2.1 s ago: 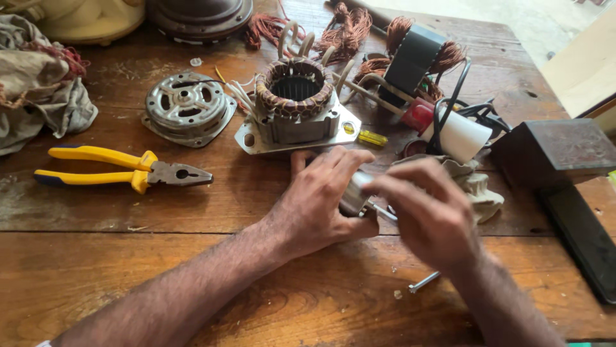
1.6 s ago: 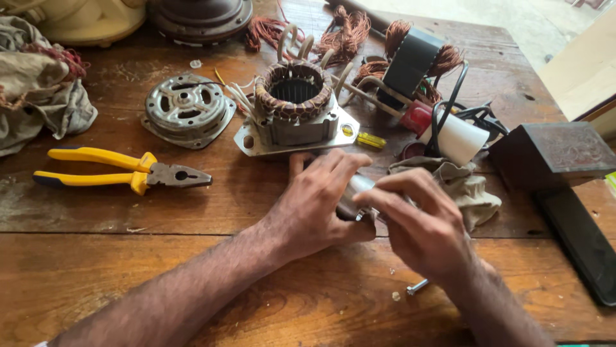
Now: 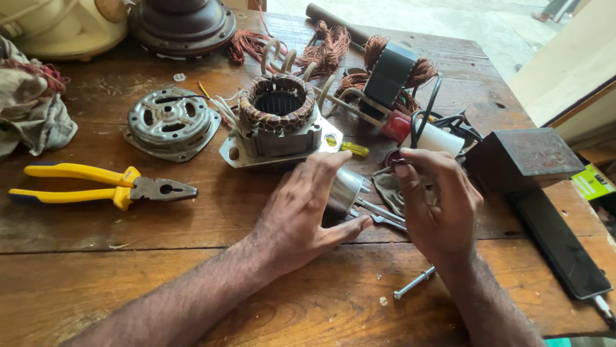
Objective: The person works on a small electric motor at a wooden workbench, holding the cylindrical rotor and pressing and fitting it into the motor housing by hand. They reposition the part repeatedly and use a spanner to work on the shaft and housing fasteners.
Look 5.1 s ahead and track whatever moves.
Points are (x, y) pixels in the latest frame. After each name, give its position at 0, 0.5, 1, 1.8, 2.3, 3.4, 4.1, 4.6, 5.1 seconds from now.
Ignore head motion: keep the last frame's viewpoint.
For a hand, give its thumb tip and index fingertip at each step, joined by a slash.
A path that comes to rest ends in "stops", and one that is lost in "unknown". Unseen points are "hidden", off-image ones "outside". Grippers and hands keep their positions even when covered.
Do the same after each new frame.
silver cylindrical rotor with shaft: (345, 192) (345, 196) (341, 199) (340, 204) (340, 205) (336, 208) (335, 207) stops
small piece of reddish sandpaper: (398, 161) (389, 167) (369, 188) (370, 177) (376, 175) (352, 196) (354, 190) hidden hidden
left hand: (369, 223)/(347, 152) (362, 231)/(355, 164) (363, 233)/(347, 153) (361, 243)/(350, 170) (360, 244)/(349, 180) (349, 240)/(346, 180) (345, 243)/(345, 179) (345, 241)/(342, 181) (339, 240)/(341, 178)
right hand: (400, 164)/(407, 153) (391, 172)/(401, 162) (379, 188)/(384, 181) (385, 191)/(373, 168) (386, 179)/(382, 167) (361, 202)/(353, 189) (360, 203)/(353, 187) (361, 202)/(355, 193) (358, 200)/(356, 193)

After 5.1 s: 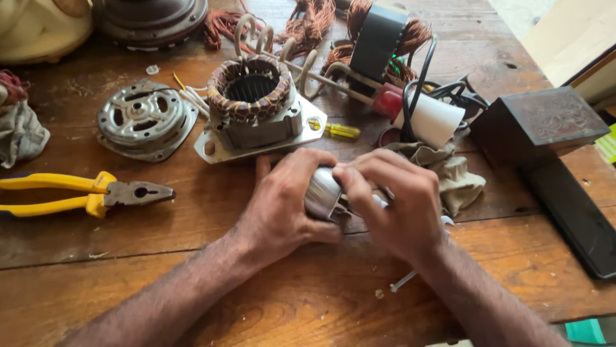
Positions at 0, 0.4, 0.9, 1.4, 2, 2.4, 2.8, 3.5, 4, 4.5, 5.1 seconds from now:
silver cylindrical rotor with shaft: (322, 194) (322, 194) (325, 198) (323, 195) (326, 195) (328, 195) (333, 186) (330, 195) (333, 191) stops
small piece of reddish sandpaper: hidden hidden hidden (339, 187) (346, 180) (344, 181) (351, 169) (343, 181) hidden hidden hidden
left hand: (334, 229)/(331, 163) (338, 229)/(333, 163) (338, 230)/(335, 165) (341, 225)/(335, 163) (343, 226)/(334, 162) (348, 225)/(337, 162) (353, 226)/(328, 143) (344, 232)/(335, 154) (358, 222)/(332, 160) (353, 223)/(334, 157) (354, 228)/(333, 159)
right hand: (348, 187)/(345, 179) (344, 199)/(346, 198) (347, 188)/(349, 184) (340, 199)/(347, 198) (348, 186)/(349, 180) (345, 192)/(345, 184) (358, 180)/(354, 164) (344, 208)/(341, 198) (355, 185)/(359, 183) (349, 188)/(349, 176) (354, 180)/(364, 161)

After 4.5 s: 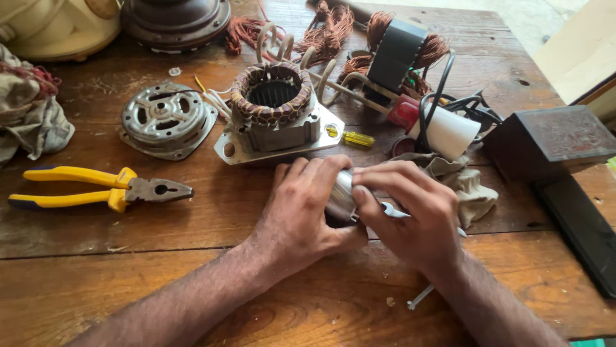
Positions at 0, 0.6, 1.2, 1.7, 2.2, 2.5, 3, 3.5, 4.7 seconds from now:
right hand: (361, 194)/(362, 183) (367, 187)/(378, 169) (364, 200)/(370, 176) (361, 215)/(368, 197) (370, 194)/(369, 178) (367, 193)/(369, 178) (358, 211)/(358, 191) (359, 221)/(355, 207) (364, 212)/(362, 204)

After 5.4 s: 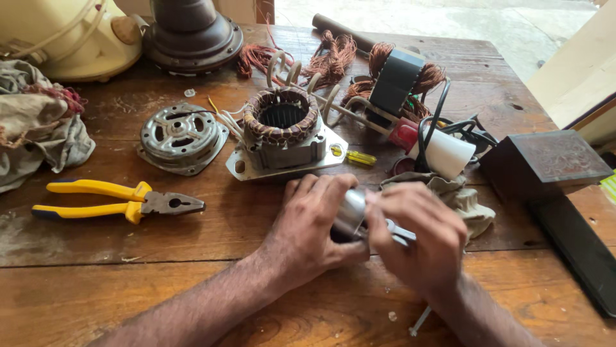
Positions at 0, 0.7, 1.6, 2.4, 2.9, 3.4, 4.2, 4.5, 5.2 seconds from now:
left hand: (370, 246)/(353, 182) (366, 243)/(353, 180) (371, 250)/(356, 171) (371, 243)/(350, 181) (374, 250)/(350, 183) (373, 238)/(356, 181) (369, 241)/(362, 191) (372, 234)/(359, 194) (371, 229)/(359, 190)
right hand: (374, 211)/(370, 207) (365, 215)/(367, 207) (379, 220)/(372, 201) (407, 200)/(385, 185) (405, 224)/(381, 195) (415, 201)/(383, 183) (396, 220)/(375, 195) (442, 187)/(440, 174) (448, 301)/(439, 287)

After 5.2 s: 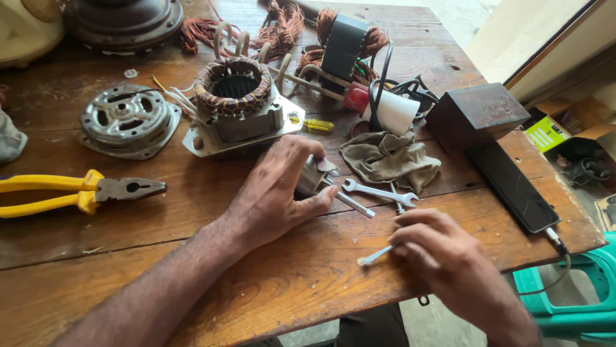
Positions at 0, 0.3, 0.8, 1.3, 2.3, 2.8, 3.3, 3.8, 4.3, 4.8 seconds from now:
silver cylindrical rotor with shaft: (310, 177) (311, 176) (311, 179) (296, 178) (297, 181) (297, 182) (295, 176) (291, 175) (292, 176) (296, 181)
small piece of reddish sandpaper: (325, 165) (326, 164) (322, 165) (300, 153) (314, 166) hidden hidden hidden hidden hidden
long steel bolt: (380, 254) (419, 171) (389, 159) hidden hidden hidden hidden hidden hidden hidden
left hand: (333, 192)/(318, 156) (334, 191)/(320, 156) (331, 193)/(316, 153) (319, 192)/(292, 144) (331, 192)/(297, 155) (327, 203)/(303, 158) (325, 198)/(302, 155) (320, 189)/(298, 150) (318, 197)/(299, 157) (331, 208)/(285, 139)
right hand: (407, 247)/(398, 236) (432, 188)/(441, 169) (344, 156)/(342, 131) (306, 165)/(298, 144) (328, 174)/(317, 157) (330, 189)/(312, 175) (333, 185)/(313, 171) (320, 177)/(309, 163) (327, 174)/(305, 166) (331, 144)/(322, 135)

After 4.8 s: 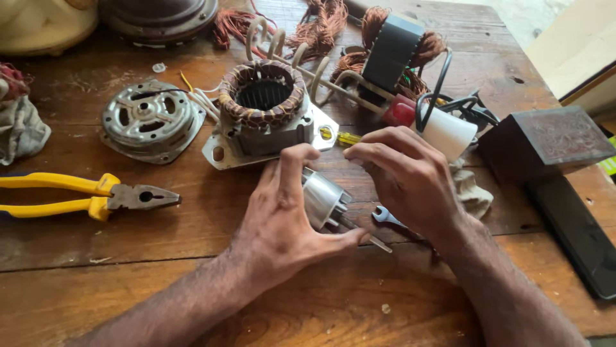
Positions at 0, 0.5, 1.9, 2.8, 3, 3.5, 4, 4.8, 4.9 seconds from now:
left hand: (358, 234)/(315, 153) (363, 228)/(315, 154) (347, 216)/(330, 154) (346, 214)/(333, 160) (350, 213)/(334, 161) (348, 216)/(335, 160) (346, 219)/(335, 162) (343, 220)/(334, 160) (347, 218)/(335, 160)
right hand: (365, 162)/(356, 152) (358, 161)/(351, 149) (344, 199)/(339, 192) (348, 197)/(342, 185) (349, 195)/(342, 184) (345, 180)/(345, 180) (342, 172)/(345, 169) (343, 178)/(341, 170) (339, 196)/(337, 190)

